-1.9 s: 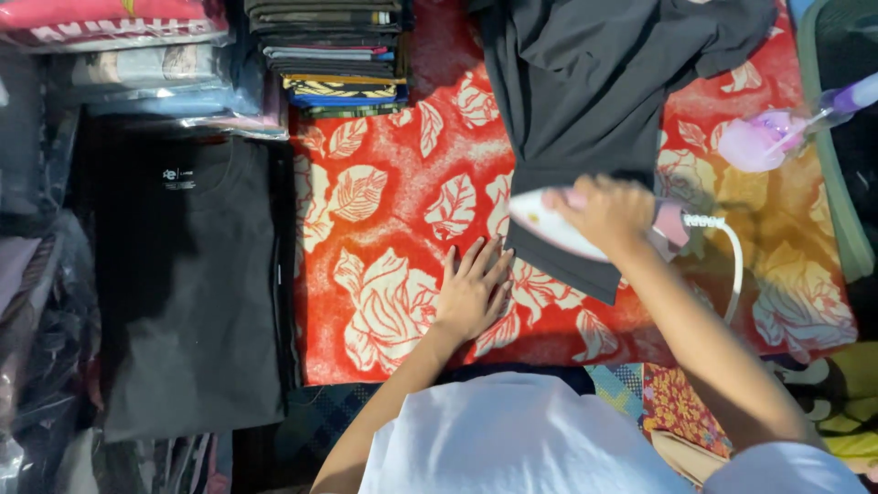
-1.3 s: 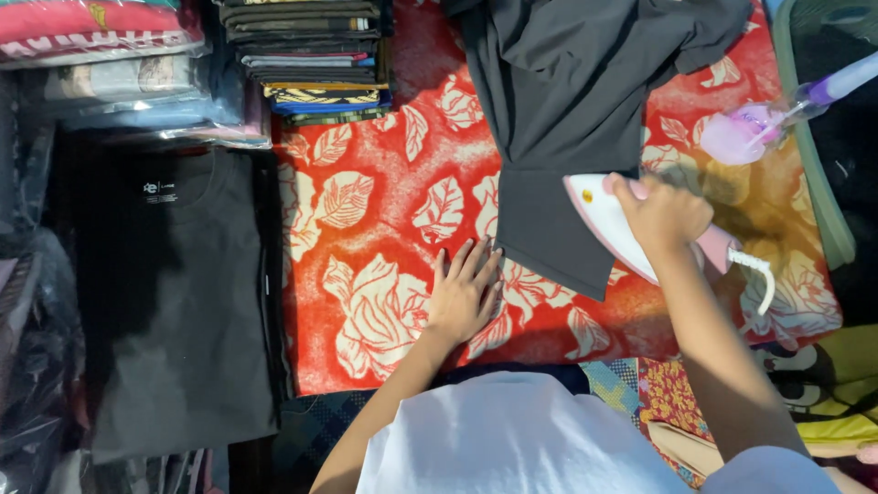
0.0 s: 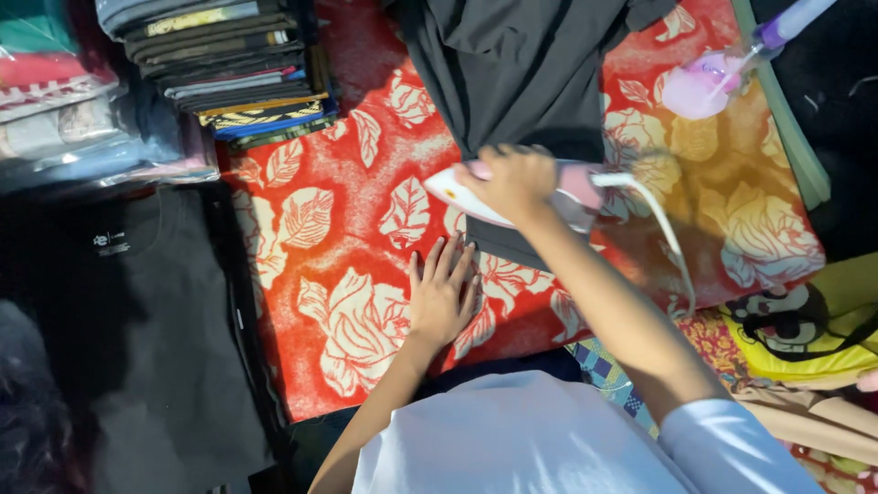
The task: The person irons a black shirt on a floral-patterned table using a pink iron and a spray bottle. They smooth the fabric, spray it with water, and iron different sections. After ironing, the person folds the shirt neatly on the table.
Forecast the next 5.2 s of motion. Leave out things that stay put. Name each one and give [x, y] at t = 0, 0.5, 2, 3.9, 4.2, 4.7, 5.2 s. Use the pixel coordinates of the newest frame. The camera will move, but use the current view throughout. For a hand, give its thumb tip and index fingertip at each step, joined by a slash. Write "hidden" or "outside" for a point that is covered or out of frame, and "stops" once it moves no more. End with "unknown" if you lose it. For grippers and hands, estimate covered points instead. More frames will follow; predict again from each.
black T-shirt: [528, 75] [528, 75] [528, 75] outside [584, 48] [519, 86] [514, 94]
pink and white iron: [514, 192] [530, 187] [655, 210] [727, 215] stops
left hand: [477, 280]/[474, 245] [474, 280]/[471, 245] [430, 261]/[424, 245] outside [426, 98]/[445, 75] [367, 182]/[371, 163] [420, 211]/[412, 222]
right hand: [461, 171]/[491, 165] [477, 171]/[510, 161] [628, 157]/[659, 172] unknown

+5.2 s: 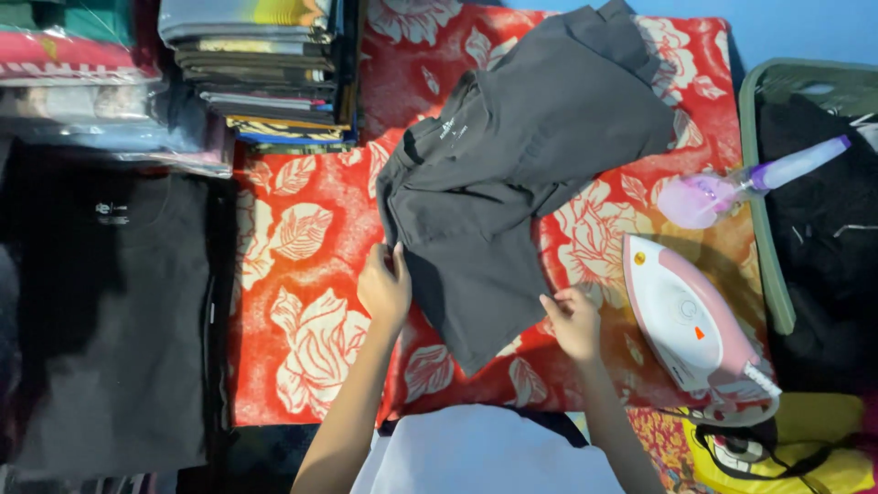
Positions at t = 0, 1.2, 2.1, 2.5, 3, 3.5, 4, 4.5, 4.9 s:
pink and white iron: [686, 316] [676, 307] [521, 303] [502, 293] [489, 293] [509, 291] [476, 307] [541, 297] [523, 295]
left hand: [400, 248]/[391, 255] [441, 326]/[425, 295] [397, 278]/[387, 244] [383, 275]/[376, 243] [359, 275]/[351, 244] [361, 276]/[352, 247] [363, 276]/[354, 245] [408, 282]/[372, 245] [405, 282]/[371, 246]
right hand: [541, 298]/[553, 300] [662, 294]/[685, 279] [497, 295]/[495, 267] [469, 295]/[469, 265] [452, 308]/[455, 276] [477, 301]/[483, 274] [433, 312]/[441, 283] [508, 291]/[524, 265] [486, 294]/[499, 267]

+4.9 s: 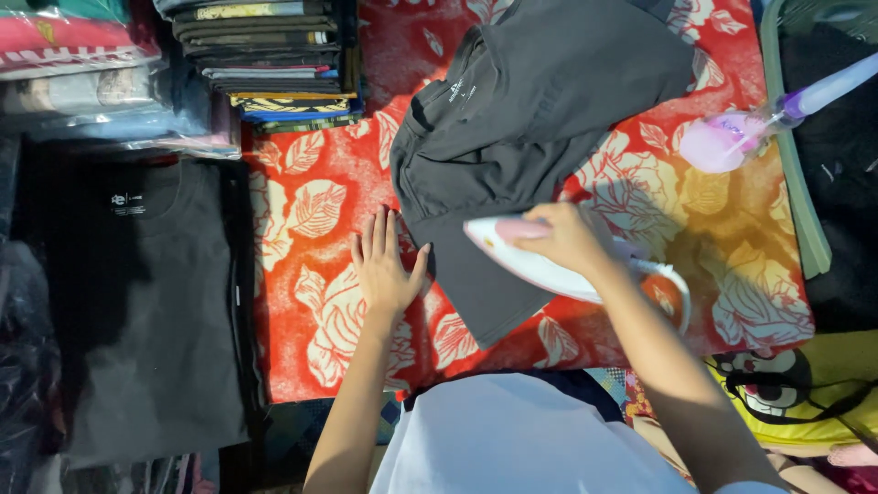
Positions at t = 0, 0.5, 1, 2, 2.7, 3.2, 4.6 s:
pink and white iron: [549, 255] [489, 247] [525, 273] [519, 249] [542, 285] [488, 259] [512, 259]
left hand: [429, 247]/[393, 212] [391, 242]/[379, 213] [396, 244]/[403, 214] [394, 243]/[403, 220] [380, 243]/[382, 215] stops
right hand: [516, 253]/[527, 225] [449, 251]/[461, 222] [495, 281]/[500, 255] [486, 245]/[497, 216] [515, 302]/[515, 269] [449, 271]/[456, 238] [479, 264]/[488, 231]

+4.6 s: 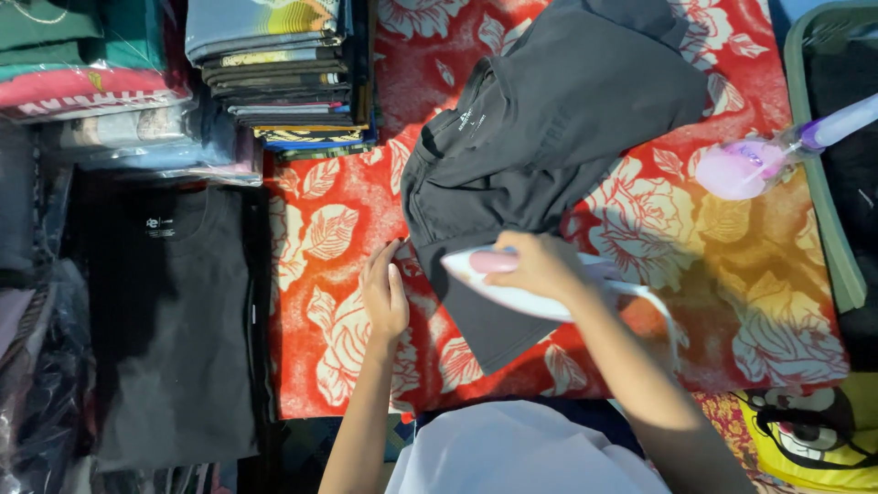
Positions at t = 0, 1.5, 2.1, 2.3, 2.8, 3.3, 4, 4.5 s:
black T-shirt: [535, 144] [535, 144] [562, 155] [568, 147] [576, 141] [562, 146] [526, 167] [510, 178]
pink and white iron: [525, 281] [611, 282] [714, 318] [714, 318] [714, 318] [701, 306] [754, 324] [754, 324]
pink and purple spray bottle: [771, 156] [771, 156] [816, 155] [802, 136] outside outside stops
left hand: [391, 266]/[400, 241] [422, 257]/[416, 241] [452, 234]/[436, 244] [451, 228]/[439, 249] [469, 225]/[452, 240] [463, 229]/[445, 225] [419, 332]/[401, 309] [402, 326]/[389, 325]
right hand: [490, 288]/[499, 255] [587, 267]/[600, 242] [763, 188]/[837, 166] [773, 158]/[811, 132] [877, 277]/outside [725, 265]/[726, 242] [692, 193]/[707, 163] [491, 105]/[479, 96]

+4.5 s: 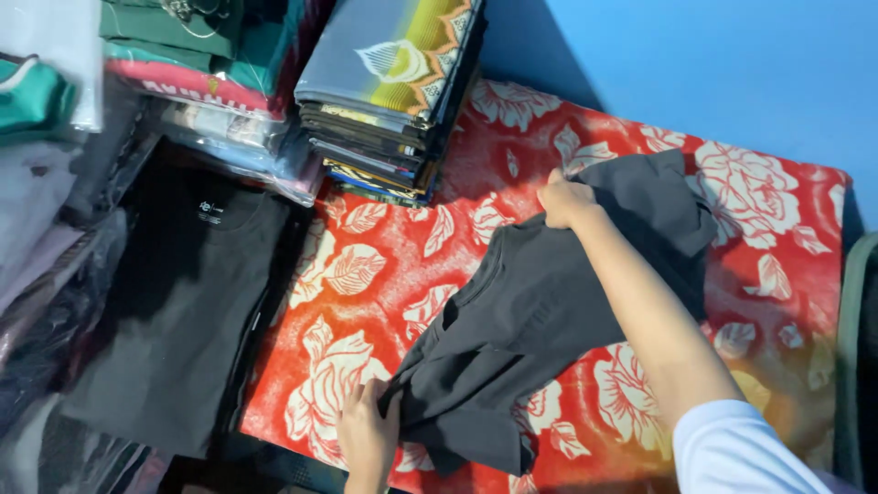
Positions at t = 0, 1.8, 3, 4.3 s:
black T-shirt: [549, 295] outside [661, 325] [651, 329]
left hand: [396, 397]/[385, 391] [740, 42]/[735, 37] [504, 383]/[482, 376] [366, 327]/[366, 329]
right hand: [556, 217]/[549, 204] outside outside outside

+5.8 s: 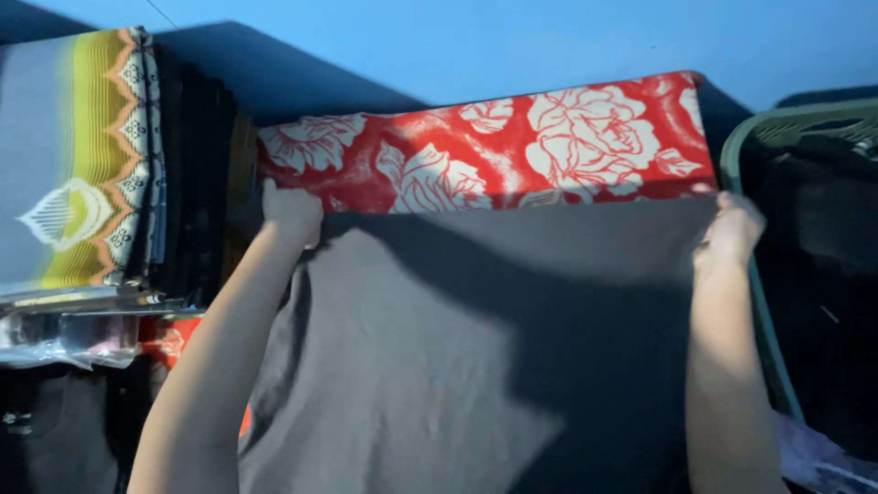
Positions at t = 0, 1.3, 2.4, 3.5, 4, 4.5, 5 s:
black T-shirt: [480, 350] [484, 281] [458, 294] [452, 321] [455, 353] [453, 345] [451, 312]
left hand: [303, 231]/[301, 221] [274, 423]/[268, 432] [290, 461]/[278, 457] [285, 483]/[282, 471] outside/[282, 484] outside/[268, 491] outside
right hand: [726, 203]/[722, 192] outside outside [642, 419]/[661, 422] [651, 449]/[667, 449] [680, 457]/[698, 492] [672, 467]/[696, 488]

